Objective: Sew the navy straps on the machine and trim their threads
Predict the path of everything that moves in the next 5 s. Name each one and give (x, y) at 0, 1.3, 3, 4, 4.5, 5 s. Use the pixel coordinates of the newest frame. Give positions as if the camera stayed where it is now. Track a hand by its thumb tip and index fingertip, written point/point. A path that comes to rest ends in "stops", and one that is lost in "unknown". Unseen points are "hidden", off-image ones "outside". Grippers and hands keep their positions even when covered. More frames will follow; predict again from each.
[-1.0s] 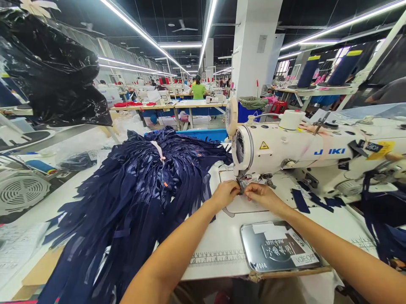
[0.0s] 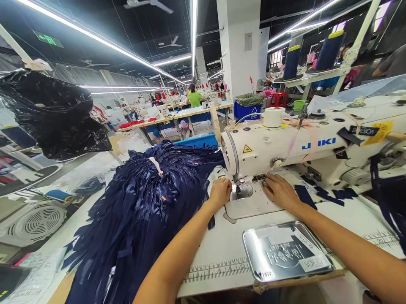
navy fabric strap: hidden hidden (215, 214) (230, 220) (252, 241) (238, 189)
left hand: (229, 186)/(230, 188) (230, 173)/(227, 174) (200, 196)/(199, 197) (219, 212)/(222, 218) (237, 224)/(245, 231) (247, 205)/(248, 210)
right hand: (265, 184)/(263, 187) (263, 183)/(263, 187) (247, 211)/(239, 213) (207, 180)/(210, 176) (341, 192)/(335, 197) (341, 195)/(335, 203)

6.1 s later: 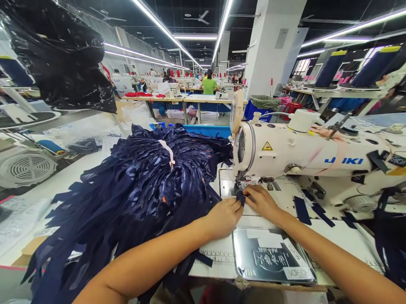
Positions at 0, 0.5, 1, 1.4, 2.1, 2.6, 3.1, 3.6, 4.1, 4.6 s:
navy fabric strap: (240, 198) (241, 196) (242, 199) (241, 199) (240, 203) (238, 199) (238, 199) (238, 197) (238, 195) (236, 189)
left hand: (238, 218)/(242, 209) (239, 217)/(241, 212) (239, 215)/(241, 211) (241, 214)/(242, 210) (237, 210)/(241, 197) (233, 203)/(238, 195) (234, 204)/(240, 192) (236, 202)/(240, 190) (237, 199)/(240, 189) (230, 198)/(235, 195)
right hand: (246, 196)/(244, 197) (243, 193)/(246, 199) (244, 194)/(246, 199) (248, 200)/(240, 197) (251, 201)/(241, 198) (253, 196)/(240, 194) (254, 194)/(239, 192) (254, 193)/(239, 189) (253, 191)/(239, 188) (245, 196)/(238, 193)

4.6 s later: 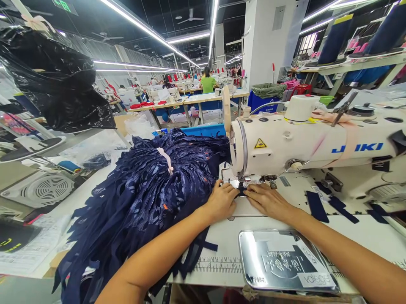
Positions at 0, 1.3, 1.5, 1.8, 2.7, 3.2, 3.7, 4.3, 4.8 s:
navy fabric strap: (241, 189) (243, 188) (242, 188) (242, 188) (243, 189) (242, 190) (242, 190) (224, 178) (224, 178)
left hand: (234, 200)/(239, 196) (234, 202)/(242, 197) (233, 202)/(242, 196) (229, 198)/(241, 193) (232, 190)/(236, 182) (233, 188)/(236, 183) (235, 184)/(236, 182) (209, 196)/(214, 192) (210, 205)/(212, 201)
right hand: (250, 196)/(243, 194) (251, 199)/(244, 197) (251, 199)/(244, 197) (251, 199)/(243, 192) (251, 188)/(247, 191) (250, 189)/(245, 190) (247, 187)/(246, 189) (296, 187)/(291, 190) unknown

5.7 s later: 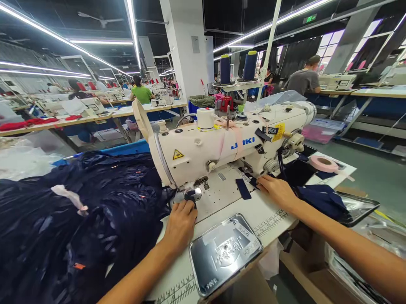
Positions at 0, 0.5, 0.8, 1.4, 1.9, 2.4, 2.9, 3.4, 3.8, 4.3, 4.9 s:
navy fabric strap: (190, 198) (188, 206) (184, 218) (183, 220) (182, 221) (181, 219) (182, 219) (181, 218) (182, 218) (187, 212) (187, 209)
left hand: (190, 215)/(194, 221) (189, 225)/(197, 217) (192, 236)/(197, 225) (194, 237)/(197, 227) (194, 236)/(196, 229) (192, 235)/(196, 227) (193, 237)/(196, 228) (194, 234)/(196, 229) (191, 234)/(195, 226) (196, 227)/(197, 217) (196, 220)/(197, 212)
right hand: (259, 184)/(260, 186) (263, 182)/(261, 186) (247, 189)/(248, 195) (198, 207)/(200, 207) (210, 228)/(199, 207) (206, 219)/(200, 206) (196, 207)/(195, 210) (193, 207)/(197, 211) (196, 212)/(193, 215) (206, 202)/(193, 205) (206, 200)/(193, 202)

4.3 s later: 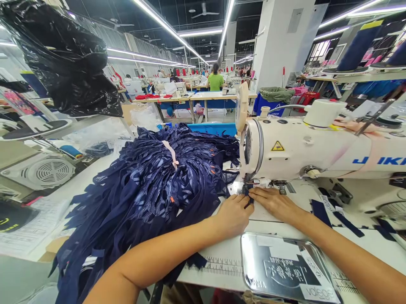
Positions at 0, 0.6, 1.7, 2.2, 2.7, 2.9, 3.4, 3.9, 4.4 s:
navy fabric strap: (249, 198) (249, 196) (246, 189) (247, 190) (247, 189) (247, 188) (247, 190) stops
left hand: (249, 215)/(251, 208) (250, 209)/(252, 203) (238, 201)/(246, 197) (236, 205)/(245, 199) (235, 202)/(244, 199) (234, 200)/(244, 197) (236, 192)/(241, 191) (234, 189)/(239, 183) (235, 187)/(240, 183)
right hand: (263, 199)/(248, 195) (264, 197)/(248, 192) (255, 199)/(246, 198) (255, 202)/(248, 200) (254, 201)/(248, 199) (253, 200)/(247, 195) (249, 183)/(245, 185) (256, 190)/(249, 193) (252, 191)/(248, 190)

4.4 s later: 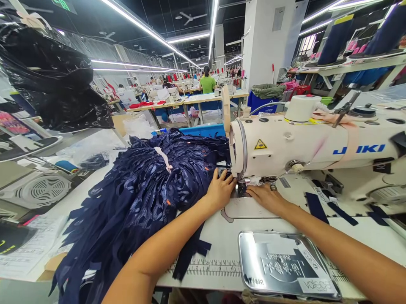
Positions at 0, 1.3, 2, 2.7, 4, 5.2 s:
navy fabric strap: (242, 191) (223, 179) hidden hidden hidden hidden
navy fabric strap: (203, 247) (203, 247) (254, 185) (243, 201) (241, 202) (244, 194)
left hand: (231, 188)/(235, 183) (203, 204)/(210, 203) (245, 201)/(246, 210) (241, 222)/(247, 213) (243, 219)/(247, 213) (245, 207)/(248, 200)
right hand: (248, 190)/(244, 189) (260, 198)/(252, 195) (393, 221)/(383, 223) (260, 193)/(258, 193) (251, 202)/(245, 203) (258, 194)/(245, 190)

